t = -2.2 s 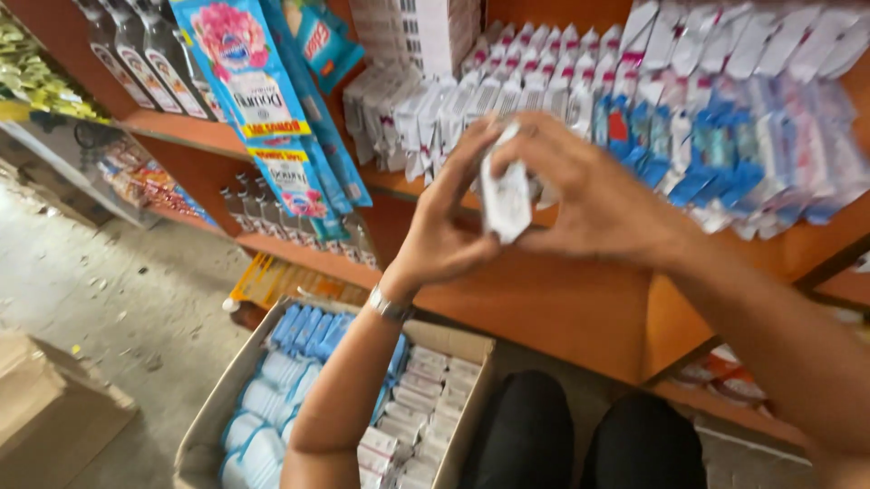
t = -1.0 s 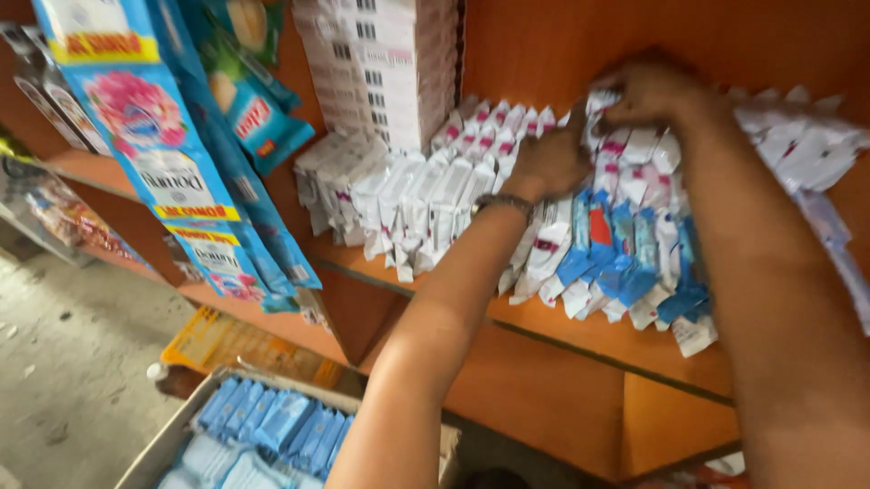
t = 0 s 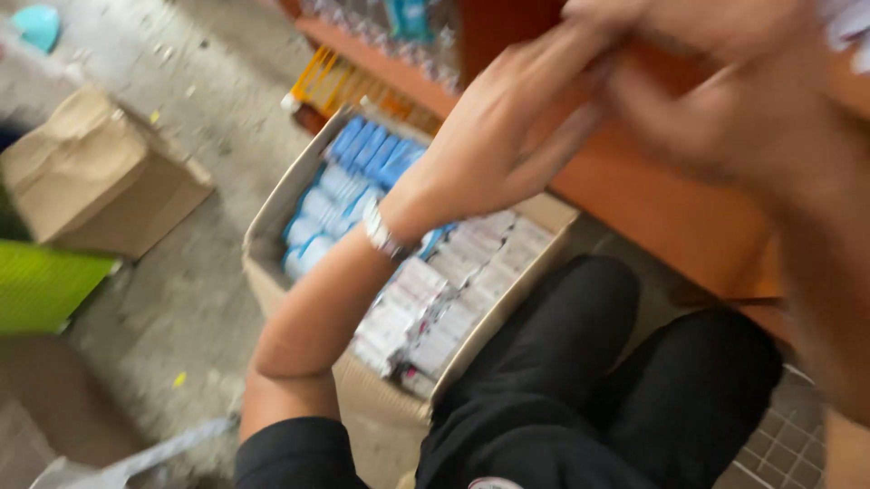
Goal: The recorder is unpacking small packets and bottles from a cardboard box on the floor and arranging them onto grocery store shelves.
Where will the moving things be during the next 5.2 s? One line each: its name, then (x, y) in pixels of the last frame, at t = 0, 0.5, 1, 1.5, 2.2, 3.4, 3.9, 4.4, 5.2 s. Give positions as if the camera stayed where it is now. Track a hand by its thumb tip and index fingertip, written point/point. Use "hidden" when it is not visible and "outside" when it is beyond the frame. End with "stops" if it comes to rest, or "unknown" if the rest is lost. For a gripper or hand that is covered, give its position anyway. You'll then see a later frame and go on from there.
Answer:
small white soap packet: hidden (421, 280) (425, 280) (480, 200) outside outside outside hidden hidden
left hand: (588, 121)/(597, 35) (428, 298)/(399, 250) (446, 305)/(407, 260) (482, 234)/(467, 161) unknown
right hand: (606, 84)/(600, 21) (442, 289)/(414, 257) (445, 297)/(421, 273) (500, 236)/(477, 202) outside outside outside (545, 131)/(526, 101) (430, 326)/(399, 298)

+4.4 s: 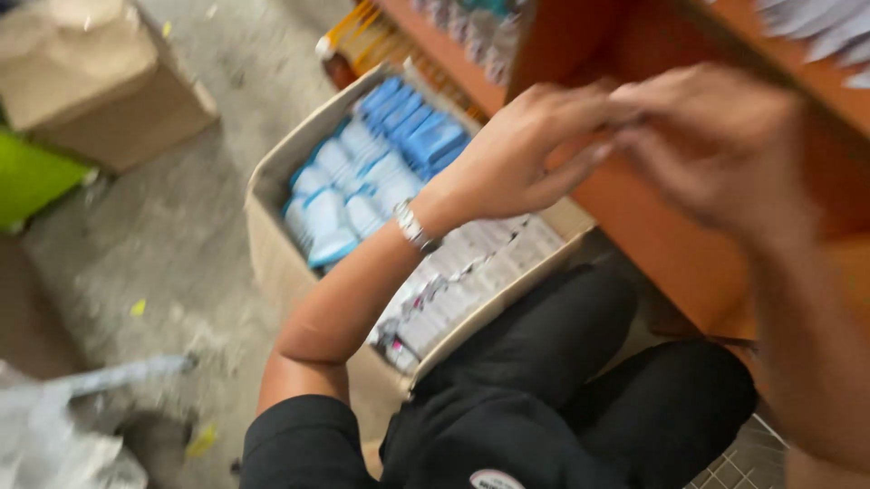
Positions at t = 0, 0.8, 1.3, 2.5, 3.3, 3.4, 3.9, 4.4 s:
small white soap packet: hidden (410, 272) (440, 251) outside outside outside outside hidden
left hand: (604, 150)/(636, 113) (419, 311)/(387, 254) (440, 279)/(426, 221) outside outside outside outside (666, 125)/(674, 22)
right hand: (624, 129)/(620, 94) (429, 299)/(406, 266) (446, 276)/(441, 236) outside outside outside outside (679, 95)/(686, 31)

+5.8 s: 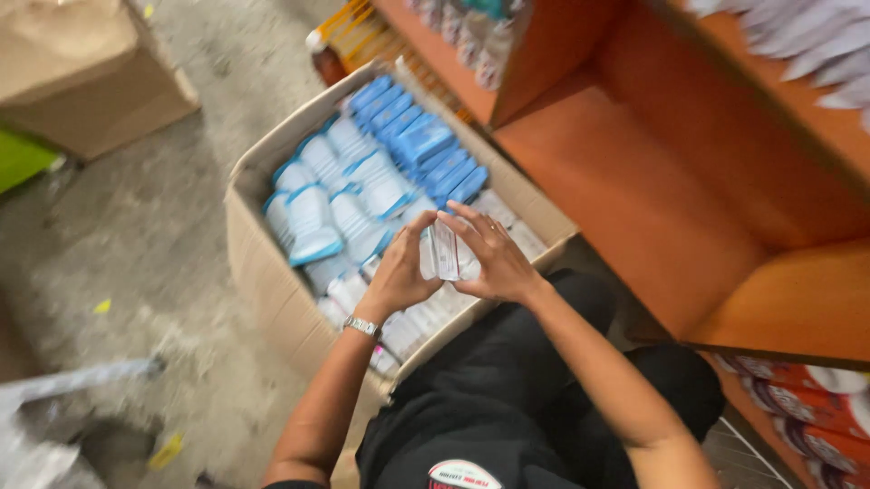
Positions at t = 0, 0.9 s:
small white soap packets with magenta edge: (444, 251) outside
left hand: (443, 279)/(427, 210) outside
right hand: (458, 279)/(445, 212) outside

